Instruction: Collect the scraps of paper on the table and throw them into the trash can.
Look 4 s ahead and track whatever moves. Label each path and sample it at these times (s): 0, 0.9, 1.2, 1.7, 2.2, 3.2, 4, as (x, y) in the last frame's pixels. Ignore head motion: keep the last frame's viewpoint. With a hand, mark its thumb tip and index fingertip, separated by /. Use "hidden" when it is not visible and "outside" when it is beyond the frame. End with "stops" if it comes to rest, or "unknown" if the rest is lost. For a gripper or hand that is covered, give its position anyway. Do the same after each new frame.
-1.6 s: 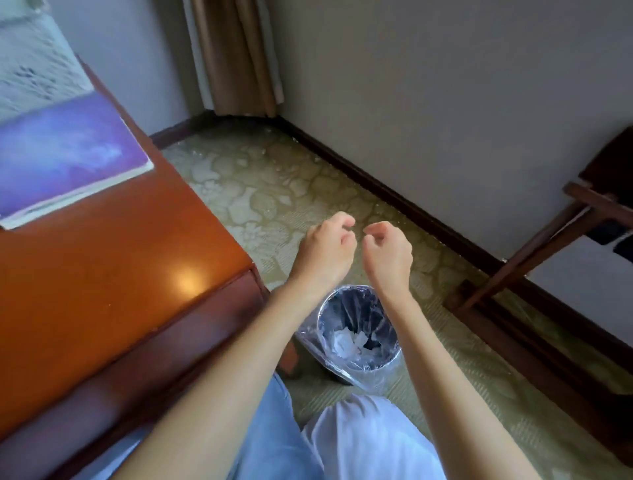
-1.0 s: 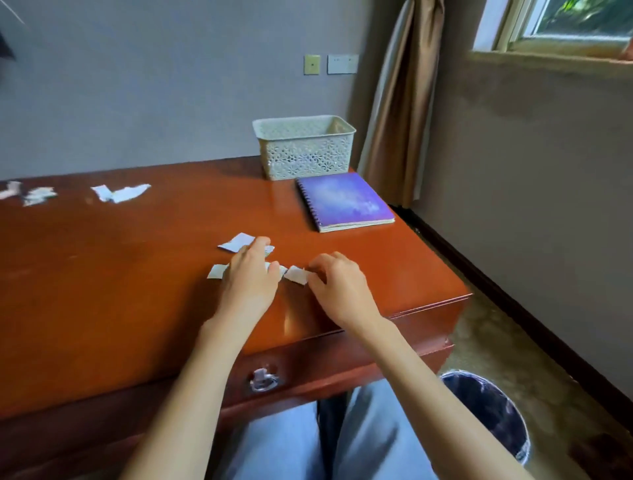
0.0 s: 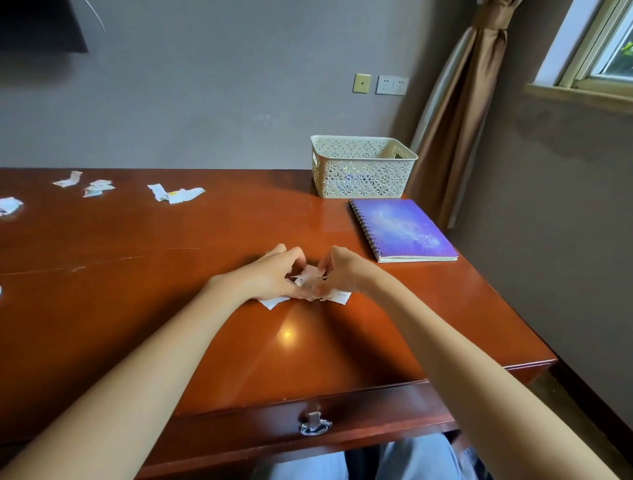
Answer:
small bunch of white paper scraps: (274, 300) (295, 297) (304, 304) (306, 297) (303, 298) outside (509, 467)
bunch of printed paper scraps: (315, 282) (342, 272) (333, 283) (337, 279) (348, 286) outside outside
left hand: (306, 282)/(301, 259) (296, 262)/(288, 262) (307, 284)/(303, 263) (320, 298)/(311, 277) (314, 293)/(302, 285) (628, 382)/outside (508, 458)/(507, 452)
right hand: (310, 292)/(319, 271) (343, 276)/(344, 269) (332, 294)/(338, 278) (336, 289)/(343, 282) (343, 292)/(352, 286) outside outside

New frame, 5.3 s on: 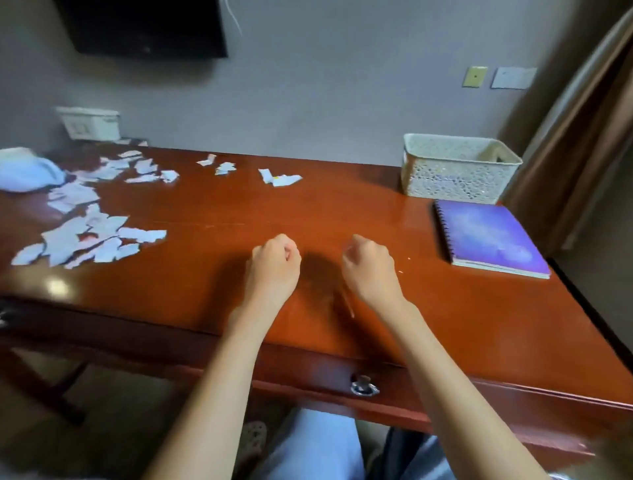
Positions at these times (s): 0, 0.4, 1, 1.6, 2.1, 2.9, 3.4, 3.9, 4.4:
handful of white paper scraps: (74, 240) (74, 240) (83, 233) (110, 232) (165, 236) (336, 194) outside outside outside
few narrow paper scraps: (139, 237) (139, 237) (121, 242) (136, 230) (190, 236) (386, 210) outside outside outside
left hand: (291, 238)/(294, 237) (89, 242)/(70, 230) (59, 240)/(64, 233) (105, 230)/(93, 217) (147, 230)/(143, 216) (329, 191)/(329, 196) outside outside outside
right hand: (349, 249)/(346, 251) (130, 247)/(143, 227) (110, 241)/(117, 229) (119, 232)/(132, 223) (189, 224)/(188, 226) (386, 216)/(387, 215) outside outside outside

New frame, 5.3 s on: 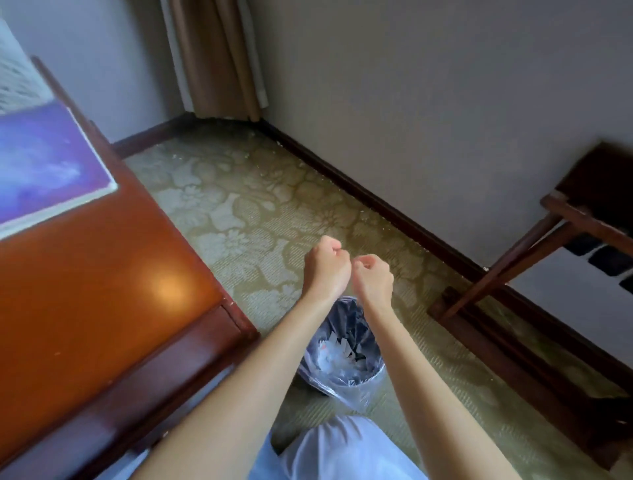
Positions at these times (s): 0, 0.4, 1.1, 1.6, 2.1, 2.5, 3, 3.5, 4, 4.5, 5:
left hand: (334, 250)/(339, 240) outside unknown
right hand: (360, 264)/(351, 260) (161, 201)/(150, 193) unknown

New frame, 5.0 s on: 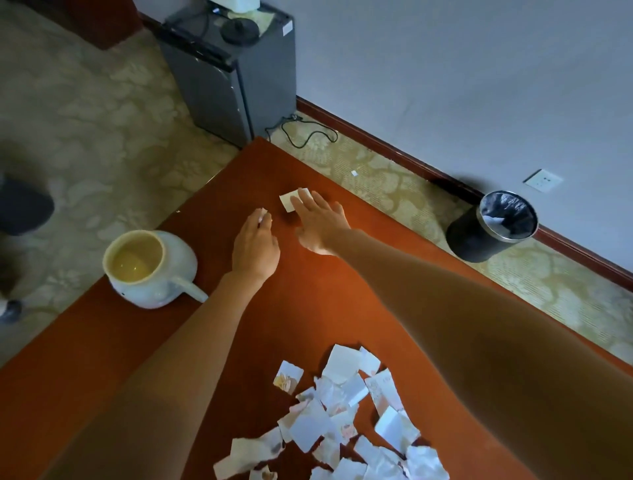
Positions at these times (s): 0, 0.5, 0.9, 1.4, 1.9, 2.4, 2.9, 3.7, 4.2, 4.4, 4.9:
pile of torn paper scraps: (341, 416) (341, 416) (341, 416) (341, 416) (341, 416) (341, 416) (369, 465) outside outside outside outside
cluster of small paper scraps: (448, 323) (448, 323) (448, 323) (427, 334) (407, 413) (407, 413) (407, 413) (407, 413) hidden hidden hidden
long paper scraps with yellow mark: (556, 435) (556, 435) (556, 435) (556, 435) (556, 435) (503, 435) outside outside stops
left hand: (268, 232)/(265, 208) (295, 332)/(293, 300) (356, 396)/(357, 354) (411, 312)/(432, 284) (416, 391)/(425, 356) (503, 443)/(533, 419) outside/(441, 452) outside outside/(362, 429) (317, 410)/(305, 361) (364, 471)/(384, 427)
right hand: (297, 227)/(294, 195) (336, 334)/(323, 307) (404, 413)/(383, 384) (437, 357)/(435, 319) (494, 466)/(478, 420) outside/(550, 449) outside outside outside/(418, 469) (353, 457)/(362, 394) (395, 470)/(392, 419)

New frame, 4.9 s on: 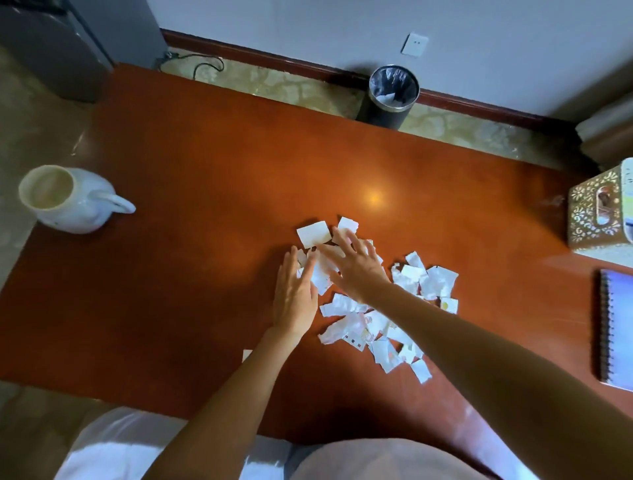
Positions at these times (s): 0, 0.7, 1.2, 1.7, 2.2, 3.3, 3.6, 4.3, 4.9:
pile of torn paper scraps: (366, 292) (427, 327) (421, 326) (437, 323) (440, 315) (501, 343) (537, 332) stops
wad of white paper scraps: hidden hidden hidden hidden hidden hidden (479, 342) (494, 330) (509, 309)
left hand: (308, 279)/(312, 247) (276, 346)/(266, 311) (319, 346)/(313, 315) (398, 376)/(409, 347) (386, 315)/(375, 290) (474, 395)/(451, 359) (527, 394)/(513, 360) (552, 391)/(548, 355) (552, 375)/(547, 356)
right hand: (326, 268)/(318, 241) (331, 346)/(315, 319) (365, 374)/(345, 340) (453, 384)/(436, 344) (411, 311)/(403, 279) (487, 408)/(471, 377) (554, 405)/(540, 374) (566, 415)/(566, 382) (591, 395)/(590, 381)

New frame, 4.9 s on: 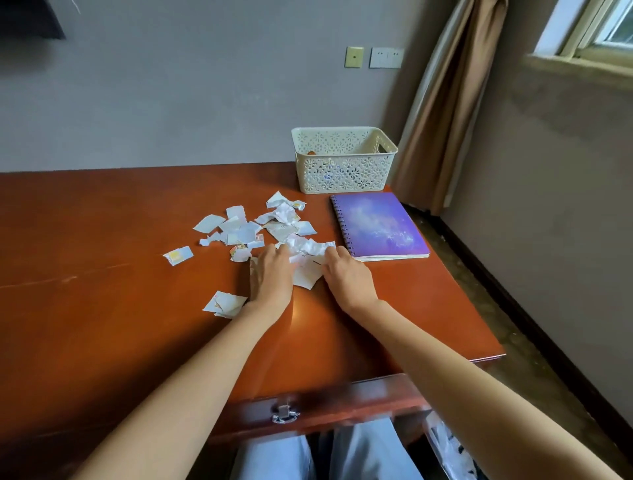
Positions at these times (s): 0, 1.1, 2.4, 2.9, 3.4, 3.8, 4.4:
wad of white paper scraps: (302, 262) (497, 294) (455, 462) (455, 462) hidden hidden hidden
left hand: (290, 258)/(284, 247) (528, 301)/(538, 313) (479, 418)/(480, 414) (577, 331)/(581, 327) (333, 297)/(326, 273) (248, 303)/(234, 272) (284, 262)/(279, 238)
right hand: (333, 261)/(331, 253) (541, 307)/(552, 326) (504, 445)/(502, 443) (580, 360)/(570, 349) (384, 310)/(376, 286) (288, 283)/(301, 252) (291, 258)/(297, 247)

